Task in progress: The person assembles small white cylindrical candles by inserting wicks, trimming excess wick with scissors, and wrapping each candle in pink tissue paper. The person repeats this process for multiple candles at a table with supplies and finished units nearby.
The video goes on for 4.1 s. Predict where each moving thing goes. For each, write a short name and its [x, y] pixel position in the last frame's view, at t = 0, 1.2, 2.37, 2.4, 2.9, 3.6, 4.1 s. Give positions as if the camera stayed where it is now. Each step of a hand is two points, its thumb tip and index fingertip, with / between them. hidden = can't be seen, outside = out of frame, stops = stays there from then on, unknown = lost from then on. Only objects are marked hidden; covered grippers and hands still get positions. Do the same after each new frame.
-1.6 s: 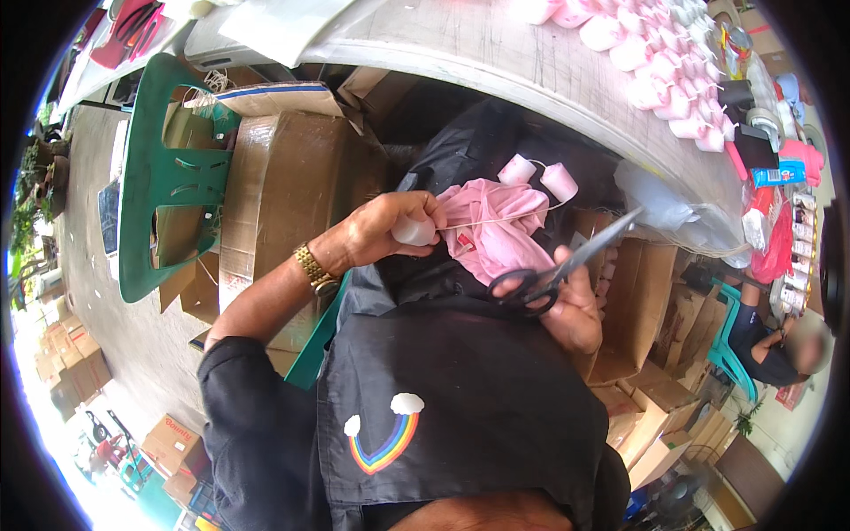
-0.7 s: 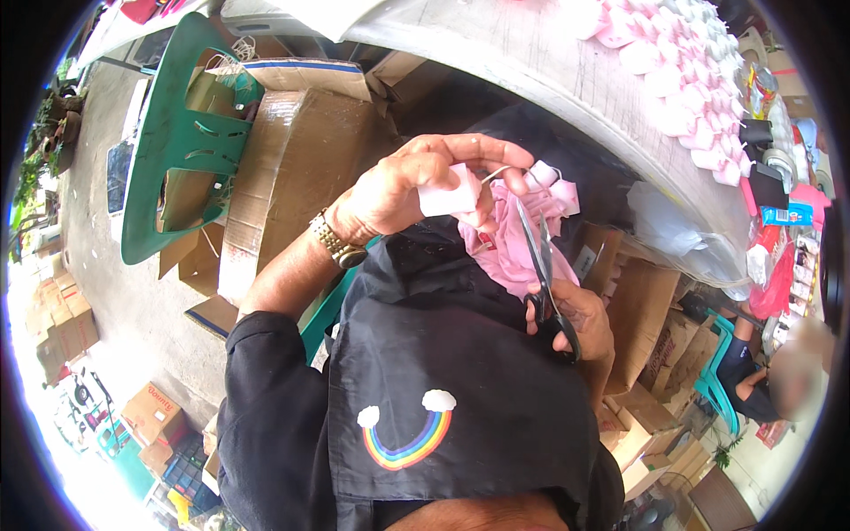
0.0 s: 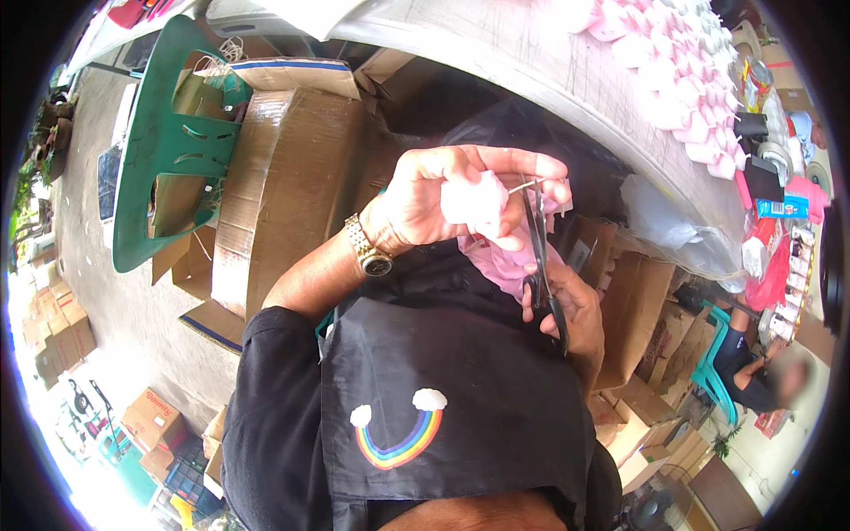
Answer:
black-handled scissors: [542, 272] [519, 286] [521, 260] stops
small pale pink candle: [473, 199] [462, 156] [619, 100] [615, 81] [607, 47] stops
white wick string: [526, 185] [520, 138] [510, 179] [510, 180] [553, 193] [630, 248] [587, 230]
left hand: [457, 162]/[561, 170] [453, 130]/[534, 124] [511, 185]/[528, 177] [515, 191]/[525, 185] [553, 218]/[562, 163] [587, 258]/[595, 265] [572, 234]/[577, 223]
right hand: [530, 329]/[529, 265] [529, 309]/[525, 262] [608, 102]/[620, 70] [613, 83]/[620, 52] [562, 207]/[564, 186] [674, 230]/[674, 230] [602, 221]/[601, 222]

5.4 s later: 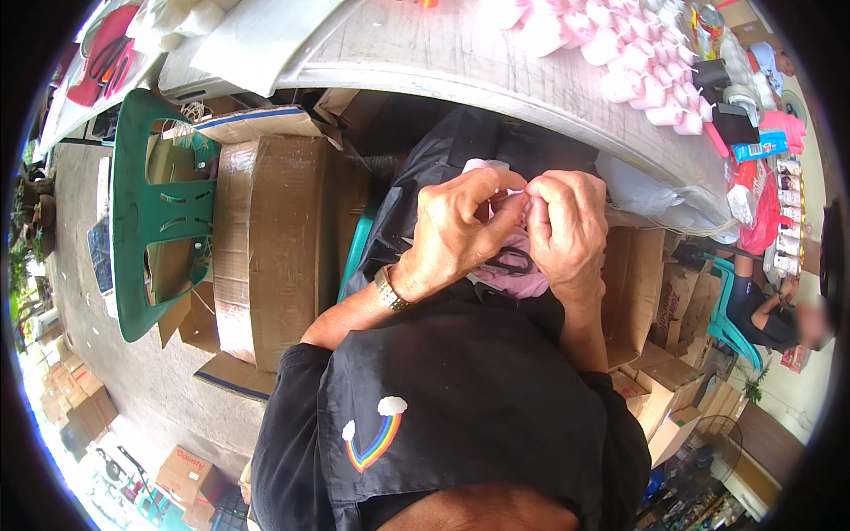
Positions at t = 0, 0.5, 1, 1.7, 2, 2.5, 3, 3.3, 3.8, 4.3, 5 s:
pink cloth: [510, 269] [510, 269] [510, 269] [510, 269] [510, 269] [510, 269] [510, 269] [510, 269] [510, 269] [510, 269] [480, 229]
small pale pink candle: [475, 167] [475, 167] [475, 167] [475, 167] [475, 167] [491, 176] [503, 183] [525, 191] [702, 240] [616, 167] [513, 183]
small pale pink candle: [523, 200] [523, 200] [523, 200] [523, 200] [523, 200] [523, 200] [523, 200] [523, 200] [523, 200] [523, 200] [478, 170]
white wick string: [518, 194] [524, 182] [535, 192] [535, 197] [532, 198] [526, 200] [558, 168] [635, 172] [605, 187] [569, 205] [517, 180]
left hand: [521, 197]/[513, 185] [516, 189]/[511, 184] [519, 201]/[516, 199] [515, 201]/[518, 191] [518, 200]/[513, 192] [503, 196]/[500, 191] [508, 206]/[513, 171] [530, 215]/[530, 169] [652, 274]/[669, 187] [621, 190]/[606, 102] [541, 107]/[543, 143]
right hand: [534, 194]/[534, 180] [529, 186]/[534, 178] [542, 189]/[545, 185] [553, 199]/[555, 192] [545, 202]/[546, 182] [542, 204]/[545, 197] [609, 165]/[615, 155] [733, 174]/[741, 163] [657, 197]/[666, 183] [616, 173]/[603, 156] [498, 218]/[511, 198]

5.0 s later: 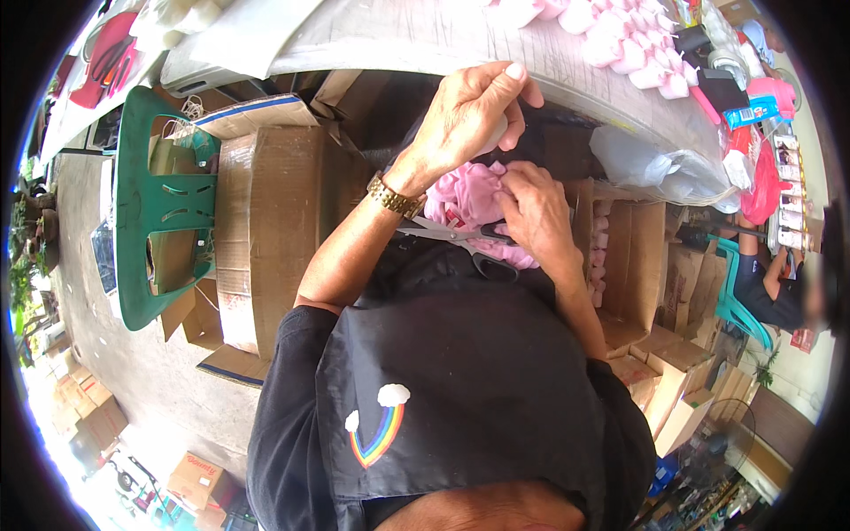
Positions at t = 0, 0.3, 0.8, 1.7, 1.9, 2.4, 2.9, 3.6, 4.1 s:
black-handled scissors: [465, 240] [465, 240] [465, 240] [498, 169] [504, 64] [477, 19] [489, 29] stops
pink cloth: [475, 203] [554, 159] [633, 201] [542, 208] [561, 185] [545, 115] [651, 157] [654, 264] [636, 210]
small pale pink candle: [495, 131] [457, 141] [407, 157] hidden hidden hidden hidden hidden hidden
small pale pink candle: [471, 147] [452, 137] [419, 121] [348, 158] [356, 158] [380, 156] hidden hidden hidden
white wick string: [506, 144] [489, 140] [467, 135] hidden hidden hidden [513, 187] [524, 167] [532, 152]
left hand: [521, 69]/[529, 108] [494, 86]/[501, 119] [511, 179]/[507, 177] [332, 127]/[343, 154] [342, 141]/[346, 168] [408, 166]/[405, 185] [535, 211]/[535, 175] [585, 184]/[556, 202] [561, 167]/[546, 163]
right hand: [492, 189]/[504, 169] [641, 164]/[628, 136] [699, 203]/[693, 175] [518, 195]/[522, 171] [531, 106]/[541, 83] [504, 25]/[516, 11] [701, 122]/[670, 103] [713, 170]/[685, 152] [727, 195]/[693, 173]

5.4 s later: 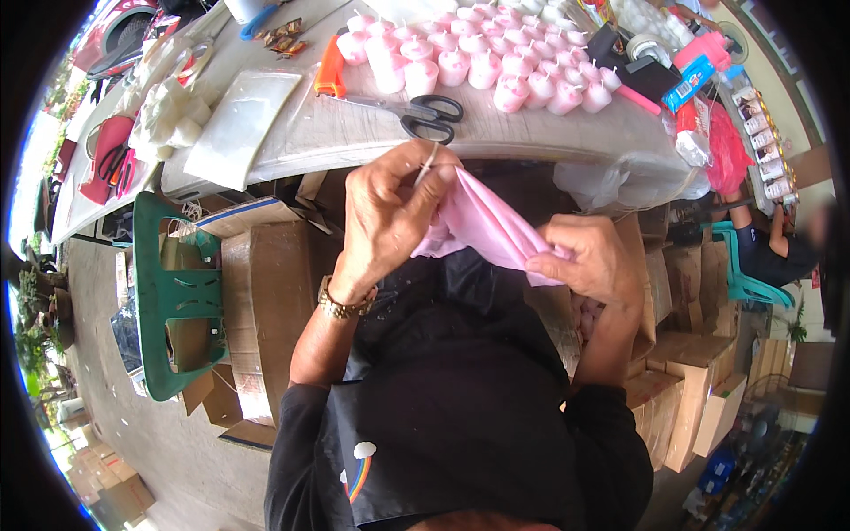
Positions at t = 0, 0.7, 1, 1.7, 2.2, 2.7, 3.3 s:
pink cloth: [485, 226] [457, 314] [484, 279] [480, 281] [474, 273] [471, 241] [474, 306]
small pale pink candle: hidden hidden hidden [399, 238] [412, 274] [423, 305] hidden
small pale pink candle: hidden [466, 236] [444, 197] [432, 187] hidden hidden hidden
white wick string: [426, 165] hidden hidden hidden hidden [482, 241] [405, 252]
left hand: [447, 171]/[448, 171] [467, 224]/[468, 224] [440, 182]/[443, 204] [432, 190]/[437, 213] [460, 284]/[446, 286] [445, 264]/[465, 244] [399, 258]/[414, 245]
right hand: [535, 269]/[544, 243] [398, 289]/[396, 283] [421, 303]/[416, 285] [497, 280]/[459, 256] [471, 279]/[457, 258] [491, 260]/[473, 249] [511, 324]/[502, 318]

